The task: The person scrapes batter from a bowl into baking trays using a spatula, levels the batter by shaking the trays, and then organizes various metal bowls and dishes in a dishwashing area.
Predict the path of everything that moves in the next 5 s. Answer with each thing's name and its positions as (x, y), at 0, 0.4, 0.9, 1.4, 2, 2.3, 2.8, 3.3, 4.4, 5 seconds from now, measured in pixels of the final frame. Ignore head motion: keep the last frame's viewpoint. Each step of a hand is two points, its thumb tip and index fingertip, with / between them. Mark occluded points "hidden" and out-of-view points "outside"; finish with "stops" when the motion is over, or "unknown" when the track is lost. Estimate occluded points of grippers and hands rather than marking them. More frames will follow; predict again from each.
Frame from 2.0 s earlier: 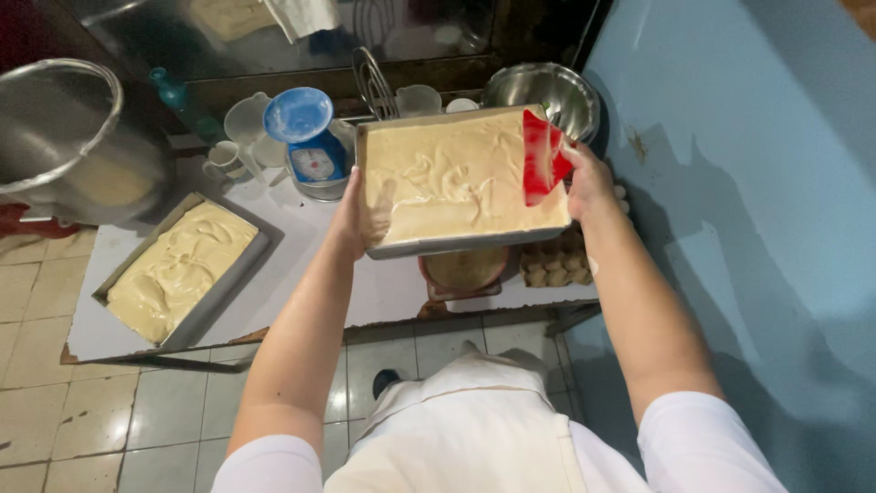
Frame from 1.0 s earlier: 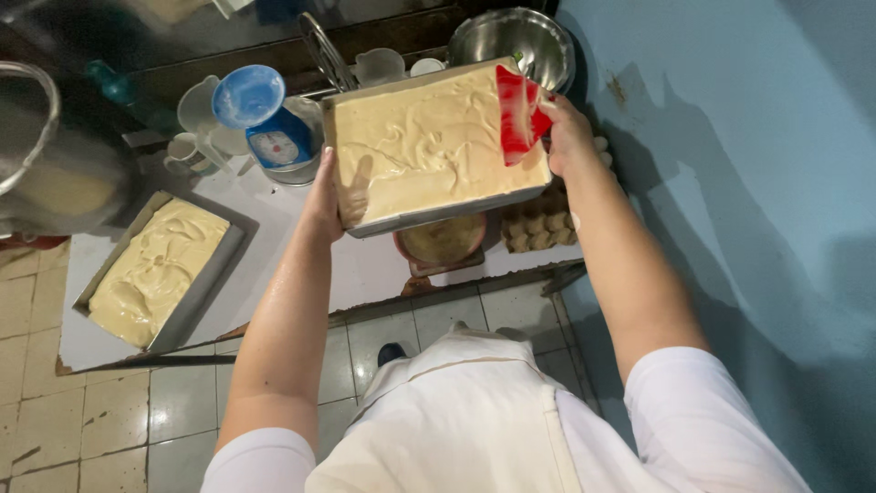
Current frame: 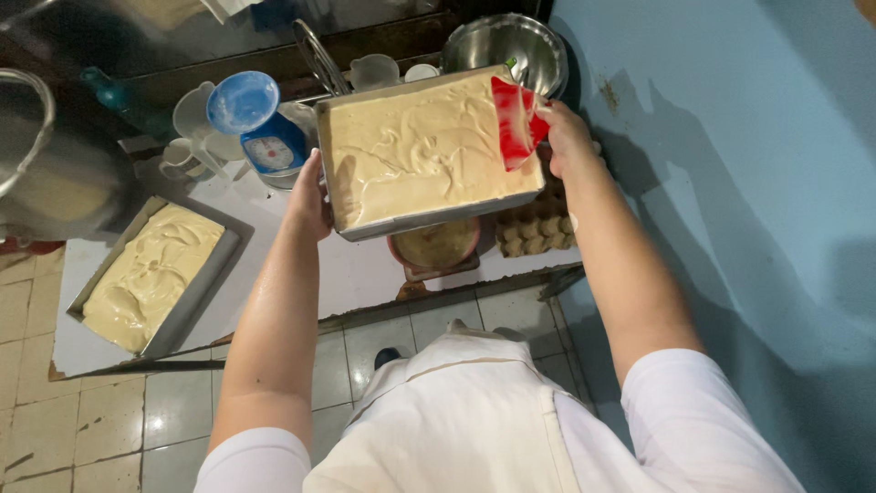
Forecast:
rectangular metal tray of batter: (428, 152) (412, 162) (269, 352) (291, 300) (281, 276) stops
rectangular metal tray of batter: (152, 277) (152, 277) (152, 277) (152, 277) (152, 277) (155, 282) (156, 276) (248, 231) (424, 178) (403, 155)
red plastic scraper: (516, 122) (488, 125) (320, 281) (313, 248) (187, 238) (180, 237) (239, 235) (338, 199) (505, 157) (480, 138)
left hand: (315, 147)/(338, 153) (294, 172)/(308, 163) (169, 447)/(169, 422) (240, 347)/(221, 346) (61, 347)/(75, 342) (71, 333)/(106, 321) outside/(47, 292) (73, 265)/(127, 241) (290, 168)/(337, 172) (278, 147)/(306, 137)
right hand: (536, 100)/(529, 92) (502, 98)/(492, 91) (319, 252)/(313, 253) (304, 226)/(301, 226) (172, 215)/(176, 219) (173, 213)/(179, 208) (243, 214)/(240, 213) (348, 171)/(345, 163) (518, 133)/(509, 130) (500, 117)/(492, 113)

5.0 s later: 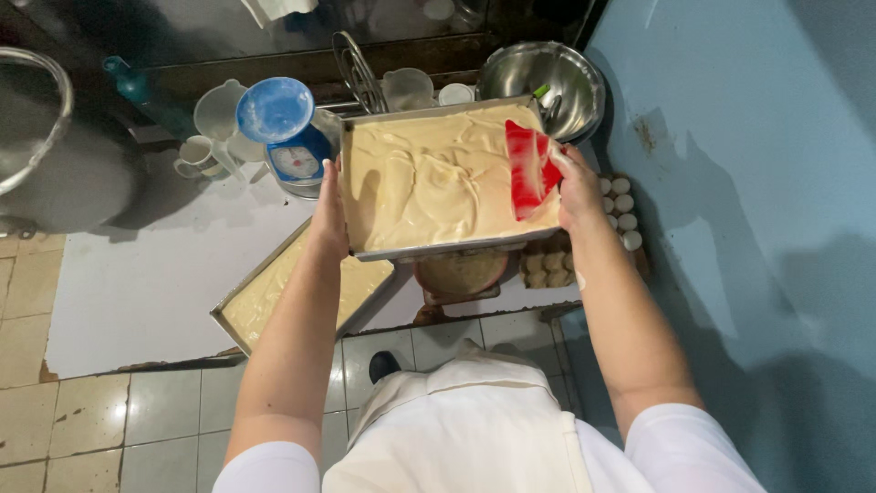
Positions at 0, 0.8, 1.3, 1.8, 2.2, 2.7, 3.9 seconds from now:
rectangular metal tray of batter: (450, 178) (469, 190) (466, 191) (469, 191) (469, 190) (469, 191) (466, 184)
red plastic scraper: (531, 168) (547, 181) (556, 170) (551, 166) (549, 165) (548, 165) (543, 152)
left hand: (327, 163)/(352, 151) (349, 182)/(376, 172) (331, 171)/(354, 167) (327, 164)/(351, 159) (364, 176)/(317, 167) (363, 150)/(317, 147) (326, 170)/(348, 158)
right hand: (555, 150)/(547, 145) (572, 155)/(563, 151) (583, 151)/(576, 141) (572, 144)/(564, 135) (572, 145)/(562, 133) (571, 146)/(563, 135) (566, 122)/(558, 121)

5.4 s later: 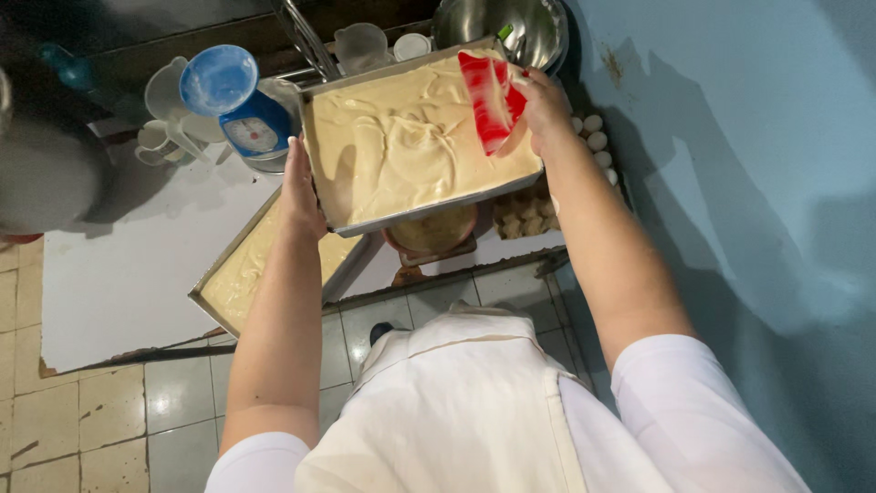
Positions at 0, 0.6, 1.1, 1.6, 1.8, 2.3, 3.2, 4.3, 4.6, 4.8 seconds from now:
rectangular metal tray of batter: (419, 137) (417, 137) (416, 135) (417, 133) (417, 132) (411, 126) (409, 126) (418, 133) (420, 132) (409, 120)
red plastic scraper: (491, 100) (498, 103) (494, 100) (496, 102) (495, 99) (481, 84) (475, 86) (496, 95) (488, 102) (478, 85)
left hand: (292, 140)/(317, 124) (278, 141)/(294, 143) (285, 140)/(305, 138) (293, 136)/(324, 137) (292, 141)/(318, 140) (295, 119)/(326, 124) (287, 125)/(317, 127) (292, 144)/(316, 144) (304, 138)/(334, 140) (289, 123)/(320, 121)
right hand: (514, 70)/(504, 65) (522, 72)/(513, 70) (520, 70)/(511, 68) (518, 74)/(509, 71) (518, 70)/(510, 69) (502, 47)/(490, 45) (499, 55)/(487, 49) (521, 62)/(511, 61) (507, 65)/(499, 60) (501, 51)/(491, 44)

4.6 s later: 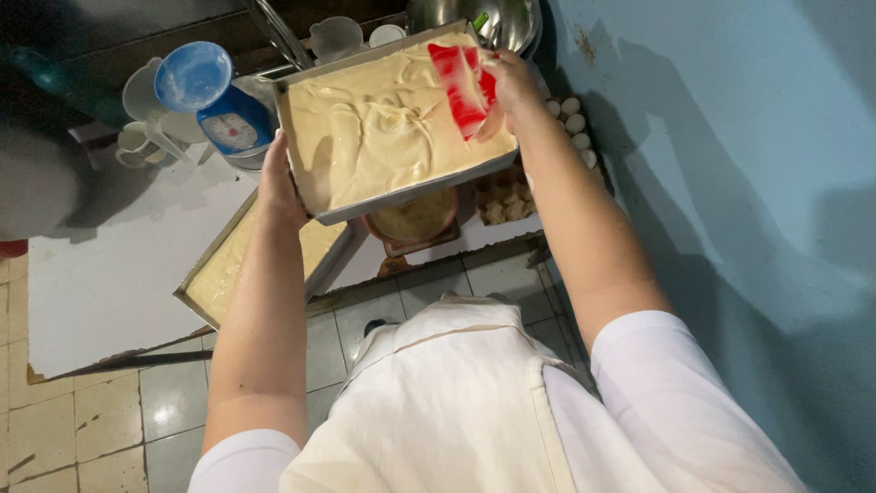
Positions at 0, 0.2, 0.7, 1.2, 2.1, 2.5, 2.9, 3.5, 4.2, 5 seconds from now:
rectangular metal tray of batter: (396, 122) (384, 110) (372, 104) (390, 120) (396, 124) (396, 124) (385, 117) (391, 113) (391, 123) (391, 121)
red plastic scraper: (464, 89) (453, 72) (442, 63) (458, 83) (474, 87) (473, 89) (455, 77) (464, 75) (463, 91) (472, 90)
left hand: (276, 131)/(310, 133) (259, 115)/(293, 114) (240, 117)/(280, 115) (271, 130)/(298, 127) (273, 133)/(298, 135) (283, 133)/(318, 141) (256, 115)/(303, 127) (267, 119)/(304, 122) (275, 136)/(305, 137) (272, 136)/(304, 140)
right hand: (482, 50)/(474, 45) (474, 36)/(464, 29) (467, 25)/(458, 23) (477, 45)/(469, 47) (494, 51)/(483, 47) (493, 53)/(484, 52) (470, 35)/(464, 34) (486, 42)/(478, 44) (485, 55)/(476, 55) (492, 51)/(485, 52)

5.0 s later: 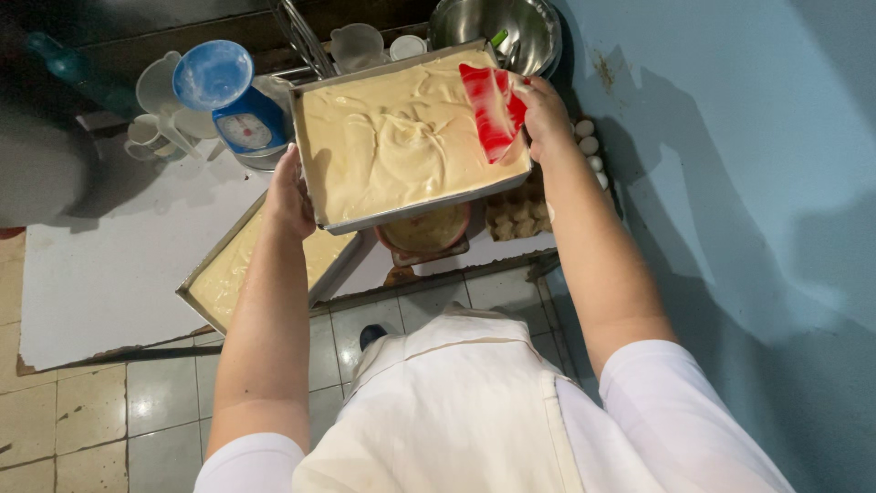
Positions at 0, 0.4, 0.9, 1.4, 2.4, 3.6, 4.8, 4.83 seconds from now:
rectangular metal tray of batter: (411, 136) (408, 132) (403, 118) (414, 135) (409, 136) (343, 191) (111, 331) (109, 330)
red plastic scraper: (493, 111) (480, 106) (480, 86) (489, 107) (497, 98) (407, 132) (251, 198) (262, 197)
left hand: (292, 143)/(322, 148) (293, 133)/(316, 135) (274, 122)/(300, 121) (294, 141)/(322, 137) (284, 139)/(307, 139) (225, 248)/(269, 247) (59, 401)/(69, 390) (60, 398)/(69, 387)
right hand: (516, 75)/(508, 75) (500, 69)/(494, 69) (506, 52)/(495, 45) (513, 76)/(501, 72) (523, 67)/(516, 61) (413, 96)/(405, 95) (255, 184)/(247, 177) (266, 185)/(258, 178)

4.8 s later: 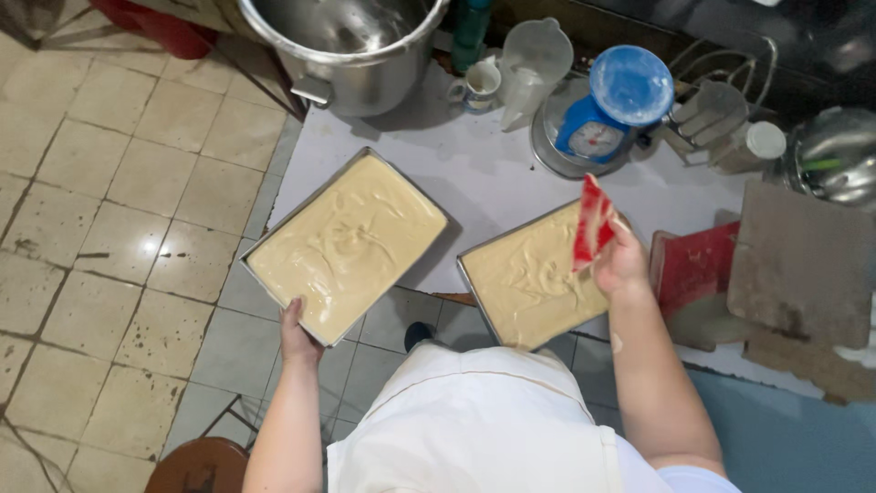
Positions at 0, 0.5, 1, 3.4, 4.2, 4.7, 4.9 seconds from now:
rectangular metal tray of batter: (345, 246) (381, 213) (384, 211) hidden hidden hidden hidden
red plastic scraper: (593, 223) (640, 304) (591, 307) hidden hidden hidden hidden
left hand: (297, 297)/(294, 283) (354, 272)/(353, 271) (366, 299)/(346, 288) outside outside outside outside
right hand: (611, 218)/(599, 203) (657, 303)/(641, 288) (611, 311)/(609, 311) outside outside unknown

